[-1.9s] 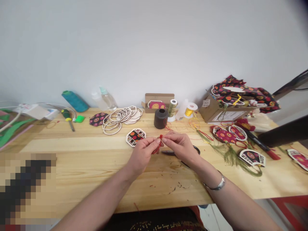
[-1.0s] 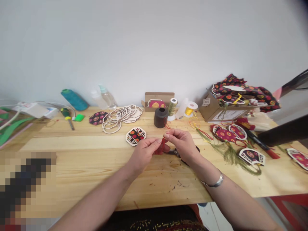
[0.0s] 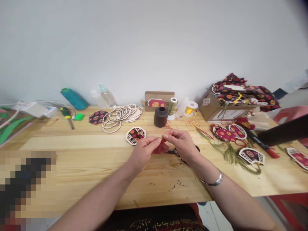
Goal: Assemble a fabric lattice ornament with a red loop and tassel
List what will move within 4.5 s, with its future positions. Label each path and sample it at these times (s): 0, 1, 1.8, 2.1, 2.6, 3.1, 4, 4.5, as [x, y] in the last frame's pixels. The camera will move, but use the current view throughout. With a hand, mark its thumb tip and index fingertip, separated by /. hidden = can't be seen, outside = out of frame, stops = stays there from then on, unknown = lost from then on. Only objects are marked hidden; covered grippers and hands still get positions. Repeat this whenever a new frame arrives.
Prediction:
red cord loop: [163, 141] [162, 140] [165, 141] [173, 134] [193, 179] [195, 176] [206, 166] [178, 161]
octagonal fabric lattice ornament: [136, 135] [136, 135] [136, 135] [136, 135] [136, 138] [138, 138] [150, 153] [149, 153]
black scissors: [176, 152] [176, 152] [176, 152] [176, 152] [176, 152] [179, 152] [206, 145] [215, 149]
left hand: [164, 140]/[168, 144] [165, 140]/[166, 145] [168, 144]/[166, 152] [166, 149]/[166, 154] [138, 145]/[138, 127] [142, 145]/[142, 125] [150, 152]/[145, 137] [147, 159]/[148, 137]
right hand: [163, 135]/[164, 140] [163, 135]/[162, 139] [165, 134]/[168, 138] [180, 123]/[182, 129] [188, 172]/[193, 180] [188, 163]/[187, 169] [205, 154]/[205, 158] [173, 150]/[174, 154]

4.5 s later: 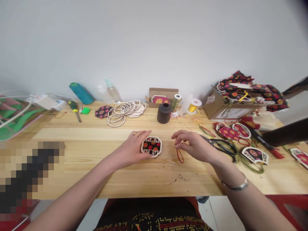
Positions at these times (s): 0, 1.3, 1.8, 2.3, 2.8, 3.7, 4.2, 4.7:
red cord loop: [180, 155] [178, 147] [177, 145] [176, 145] [170, 146] [168, 142] stops
octagonal fabric lattice ornament: [152, 147] [157, 147] [157, 147] [157, 148] stops
left hand: [150, 152]/[151, 132] [127, 168]/[133, 171] [154, 158]/[156, 133] [154, 157]/[157, 133] [166, 142]/[168, 136] [168, 146]/[169, 148] [168, 146]/[169, 151] [169, 147]/[170, 152]
right hand: [175, 145]/[176, 149] [177, 136]/[178, 138] [176, 135]/[178, 138] [176, 135]/[178, 137] [172, 137]/[174, 139] [170, 143]/[168, 138] [169, 141]/[171, 142] [170, 145]/[168, 142]

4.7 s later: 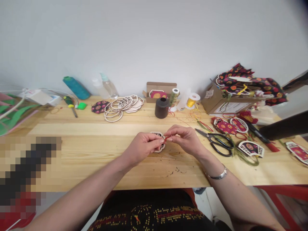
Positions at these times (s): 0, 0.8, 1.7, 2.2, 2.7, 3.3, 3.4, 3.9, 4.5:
red cord loop: [165, 138] [159, 135] [155, 128] stops
left hand: [166, 141]/[167, 146] [151, 136]/[154, 135] [154, 154]/[151, 128] [155, 152]/[152, 128] [150, 133]/[158, 131] [149, 135]/[158, 132] stops
right hand: [166, 139]/[165, 137] [167, 133]/[169, 135] [156, 132]/[157, 135] [156, 132]/[158, 135] [156, 132]/[158, 135] [156, 136]/[157, 137] [156, 138]/[156, 138] [152, 144]/[155, 139] [155, 143]/[156, 142]

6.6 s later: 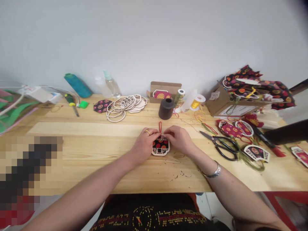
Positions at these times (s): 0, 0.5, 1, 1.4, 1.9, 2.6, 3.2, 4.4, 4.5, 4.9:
red cord loop: [160, 128] [160, 128] [160, 127] [161, 127] [165, 123] [167, 126] [168, 127] [167, 122] stops
octagonal fabric lattice ornament: [160, 146] [159, 146] [159, 146] [160, 145] [159, 132] [151, 127] [158, 134] [161, 138] stops
left hand: [152, 138]/[163, 134] [151, 133]/[156, 128] [164, 158]/[161, 132] [162, 156]/[160, 133] [161, 141]/[160, 130] [143, 119]/[158, 124] [159, 146]/[160, 124] [162, 147]/[162, 123] [164, 144]/[156, 118] [165, 130]/[164, 128]
right hand: [165, 134]/[164, 135] [162, 135]/[162, 135] [161, 138]/[162, 137] [163, 133]/[163, 136] [171, 125]/[168, 126] [170, 126]/[168, 128] [169, 127]/[167, 129] [167, 130]/[166, 133] stops

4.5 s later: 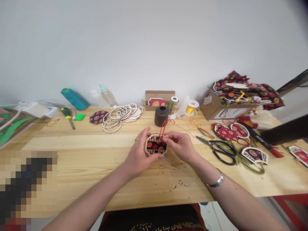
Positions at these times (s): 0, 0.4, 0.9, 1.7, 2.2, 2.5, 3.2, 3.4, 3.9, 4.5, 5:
red cord loop: [163, 129] [162, 130] [160, 131] [158, 134] [156, 133] [155, 132] [154, 132] [154, 133] [153, 133] [148, 128] [149, 129]
octagonal fabric lattice ornament: [156, 145] [156, 146] [156, 147] [155, 152] [156, 149] [155, 147] [156, 145] [155, 145] [156, 145] [154, 143] [153, 143]
left hand: [161, 153]/[151, 126] [160, 139]/[159, 137] [159, 139]/[160, 137] [160, 141]/[160, 141] [157, 139]/[158, 138] [156, 138]/[157, 137] [155, 139]/[155, 133] [155, 139]/[154, 134] [155, 139]/[154, 134] [151, 137]/[150, 131] [151, 138]/[149, 130]
right hand: [163, 138]/[162, 141] [163, 139]/[163, 142] [164, 139]/[161, 141] [162, 145]/[158, 144] [161, 142]/[164, 132] [160, 145]/[159, 139] [162, 142]/[160, 136] [162, 143]/[159, 136] [162, 143]/[161, 134] [161, 145]/[159, 136] [161, 145]/[159, 135]

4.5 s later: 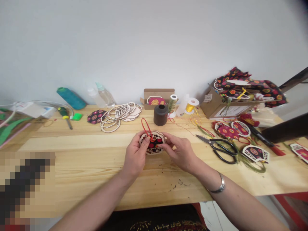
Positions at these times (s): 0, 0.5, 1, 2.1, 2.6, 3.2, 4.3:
octagonal fabric lattice ornament: [153, 142] [152, 143] [155, 141] [153, 141] [154, 140] [159, 144] [156, 146]
left hand: [150, 137]/[149, 130] [150, 138]/[148, 130] [145, 133]/[152, 132] [141, 133]/[154, 133] [142, 131]/[155, 131] [148, 139]/[160, 137] [158, 150]/[157, 137]
right hand: [160, 144]/[158, 135] [160, 144]/[158, 135] [165, 141]/[161, 131] [168, 140]/[160, 136] [164, 144]/[160, 132] [167, 137]/[163, 134] [158, 161]/[156, 130]

